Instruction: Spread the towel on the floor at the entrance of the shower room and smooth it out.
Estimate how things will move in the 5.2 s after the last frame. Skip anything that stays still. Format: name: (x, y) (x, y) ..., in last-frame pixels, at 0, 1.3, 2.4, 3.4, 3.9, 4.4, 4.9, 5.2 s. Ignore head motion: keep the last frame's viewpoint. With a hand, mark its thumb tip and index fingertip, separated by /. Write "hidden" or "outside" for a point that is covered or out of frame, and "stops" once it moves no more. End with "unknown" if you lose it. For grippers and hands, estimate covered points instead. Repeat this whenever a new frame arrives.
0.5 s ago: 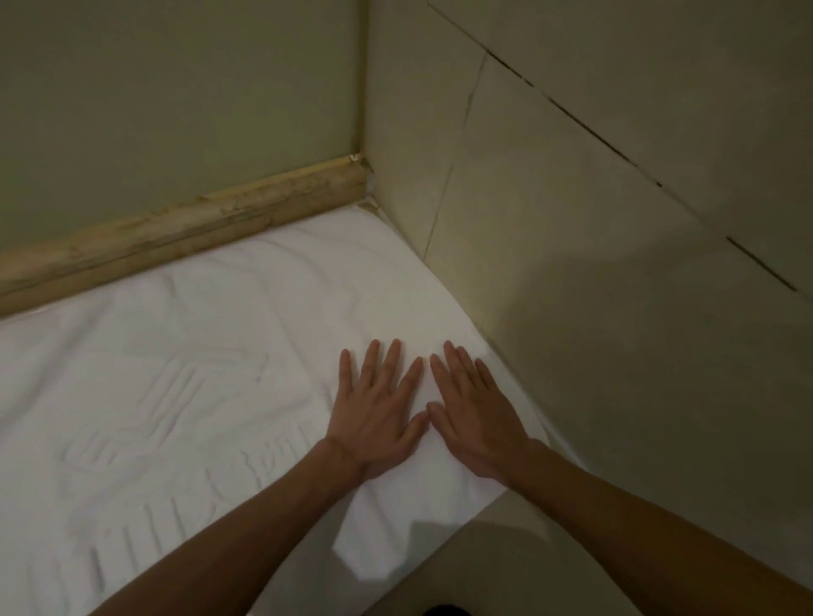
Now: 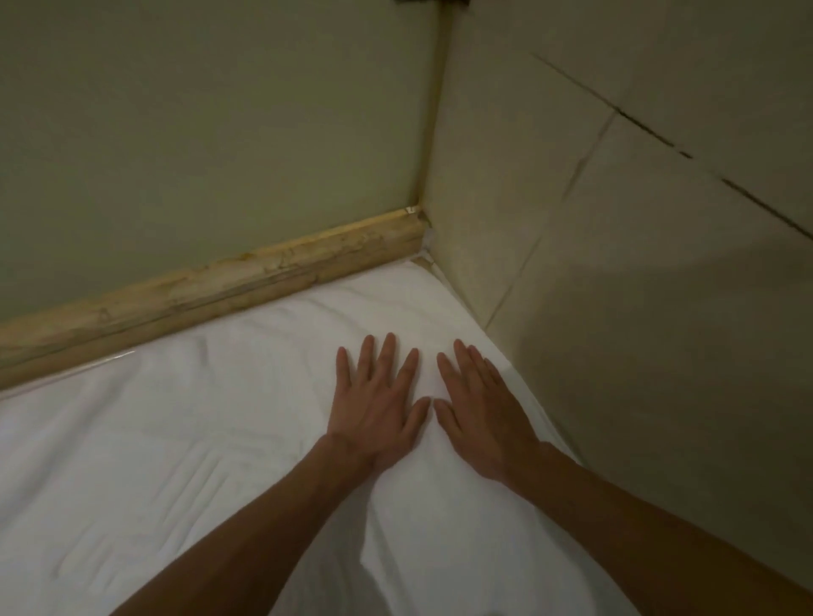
left hand: (427, 395)/(414, 343) (392, 326)/(386, 285) (119, 474)/(101, 413) outside outside outside outside outside
right hand: (434, 395)/(441, 348) (390, 308)/(389, 274) (216, 411)/(210, 350) outside outside outside outside outside

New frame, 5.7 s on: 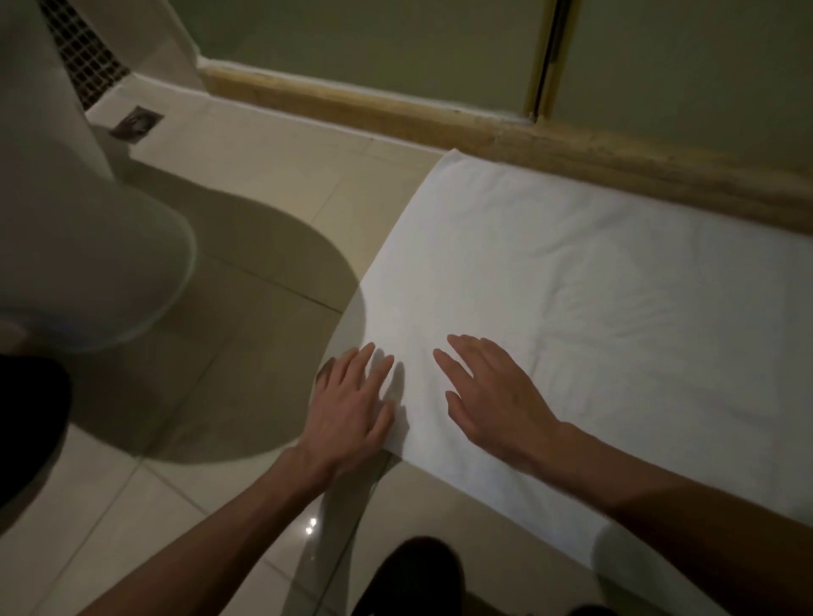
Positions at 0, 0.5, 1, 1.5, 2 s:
left hand: (395, 398)/(390, 355) (385, 411)/(384, 367) (383, 414)/(379, 366) (400, 406)/(393, 357) (463, 386)/(456, 334)
right hand: (452, 393)/(446, 352) (446, 441)/(443, 395) (439, 444)/(440, 401) (429, 445)/(432, 387) (486, 400)/(497, 353)

